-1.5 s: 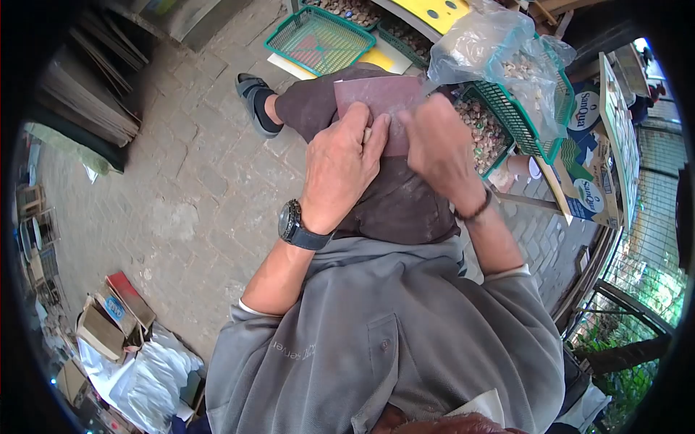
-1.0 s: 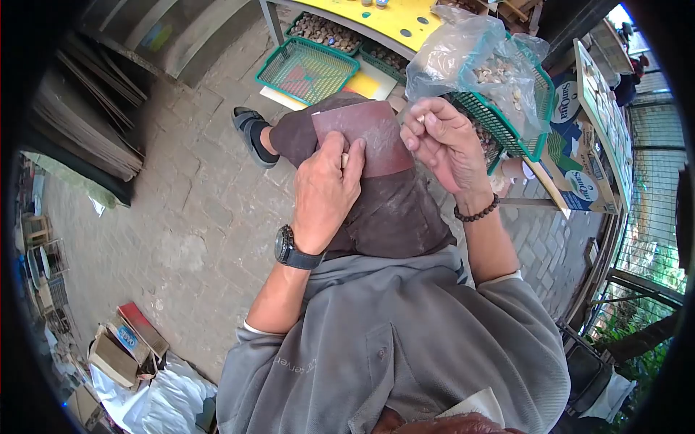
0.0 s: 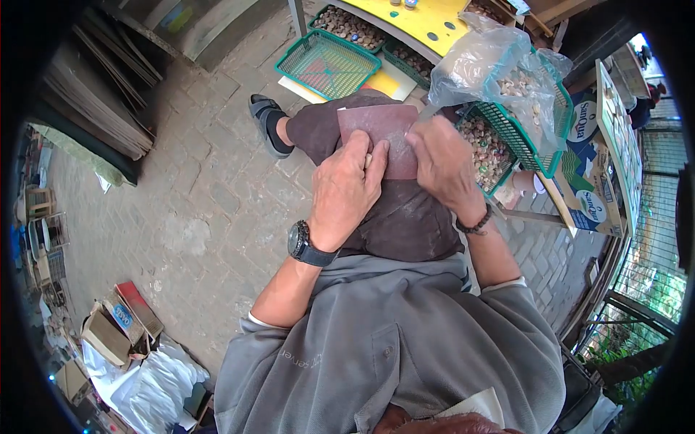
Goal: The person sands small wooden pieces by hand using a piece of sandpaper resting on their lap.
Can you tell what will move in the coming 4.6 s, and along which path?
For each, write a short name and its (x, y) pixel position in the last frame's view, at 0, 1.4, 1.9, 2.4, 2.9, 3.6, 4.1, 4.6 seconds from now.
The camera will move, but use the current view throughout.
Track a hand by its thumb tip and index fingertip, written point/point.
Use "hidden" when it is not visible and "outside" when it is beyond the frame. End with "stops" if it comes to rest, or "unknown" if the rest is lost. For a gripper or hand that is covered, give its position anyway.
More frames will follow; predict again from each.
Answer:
small wooden peg: hidden hidden (413, 133) hidden hidden hidden (445, 121) hidden
right hand: (408, 142)/(415, 134) (399, 150)/(417, 158) (421, 137)/(421, 128) (402, 156)/(406, 150) (407, 130)/(423, 138) (413, 124)/(427, 132) (462, 120)/(446, 110) (404, 148)/(405, 138)

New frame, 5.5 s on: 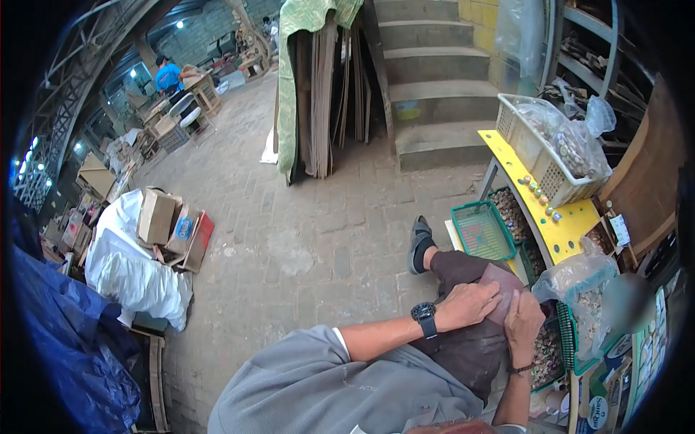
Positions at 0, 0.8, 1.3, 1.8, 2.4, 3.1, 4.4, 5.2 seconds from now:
small wooden peg: hidden hidden (525, 298) (505, 297) hidden hidden (586, 267) hidden
right hand: (513, 295)/(516, 307) (507, 301)/(513, 309) (530, 302)/(529, 295) (508, 302)/(512, 296) (512, 296)/(518, 300) (507, 299)/(514, 305) (591, 270)/(587, 258) (598, 240)/(600, 234)

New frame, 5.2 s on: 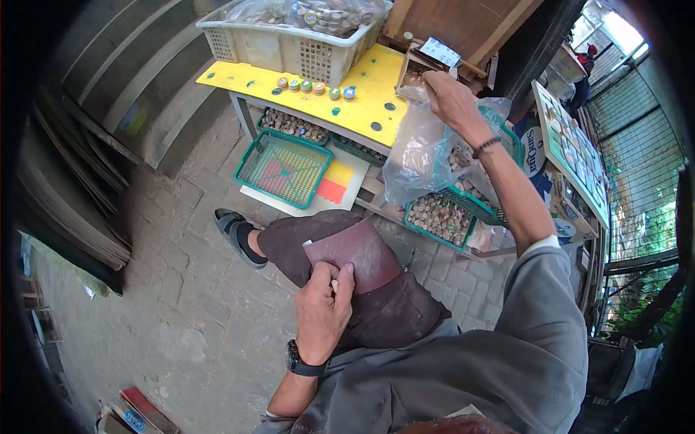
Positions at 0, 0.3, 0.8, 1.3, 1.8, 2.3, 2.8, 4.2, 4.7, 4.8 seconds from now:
handful of small wooden pegs: (335, 285) (330, 285) (330, 283) (334, 283) (328, 289) (350, 284) (359, 275) (374, 281) (376, 272) (375, 273)
small clear plastic wrapper: hidden hidden hidden hidden (342, 290) (338, 273) (363, 265) (378, 255) stops
left hand: (349, 270)/(339, 281) (344, 267)/(335, 281) (345, 268)/(335, 279) (346, 265)/(338, 279) (328, 266)/(332, 282) (310, 248)/(349, 252) (323, 252)/(354, 256) (345, 258)/(370, 252) (356, 253)/(369, 249) (357, 251)/(368, 246)
right hand: (430, 87)/(427, 80) (431, 81)/(429, 76) (427, 113)/(427, 109) (418, 113)/(432, 119) (449, 131)/(448, 124) (355, 311)/(355, 269) (369, 265)/(369, 259) (384, 246)/(374, 251) (392, 241)/(387, 248) (390, 243)/(384, 251)

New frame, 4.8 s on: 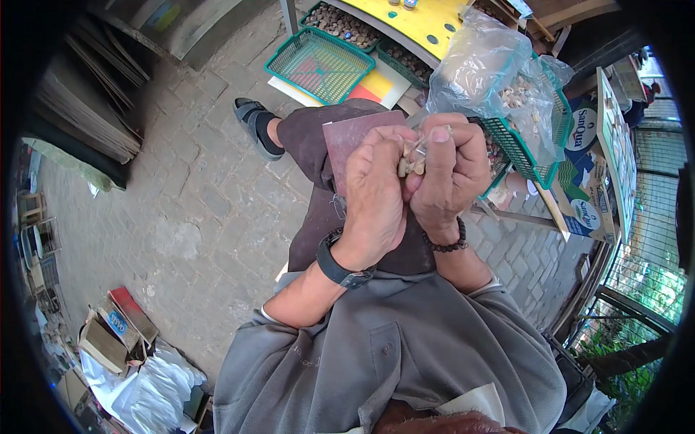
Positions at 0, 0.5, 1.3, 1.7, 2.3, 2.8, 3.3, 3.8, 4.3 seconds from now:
handful of small wooden pegs: (412, 166) (399, 159) (413, 158) (408, 149) (400, 155) (408, 145) (436, 158) (426, 145) (406, 148)
small clear plastic wrapper: (425, 144) (423, 158) (436, 132) (440, 126) (477, 111) (464, 112) (601, 141) (547, 182) (559, 188)
left hand: (396, 135)/(411, 133) (384, 125)/(404, 132) (400, 128)/(427, 128) (404, 133)/(424, 137) (419, 147)/(432, 144) (416, 150)/(426, 140) (436, 158)/(440, 169) (427, 146)/(431, 153) (401, 130)/(414, 136)
right hand: (441, 130)/(431, 140) (443, 145)/(437, 149) (469, 118)/(448, 116) (466, 116)/(451, 113) (451, 122)/(455, 117) (423, 143)/(434, 142) (592, 125)/(597, 113) (558, 168)/(545, 164) (572, 171)/(560, 168)

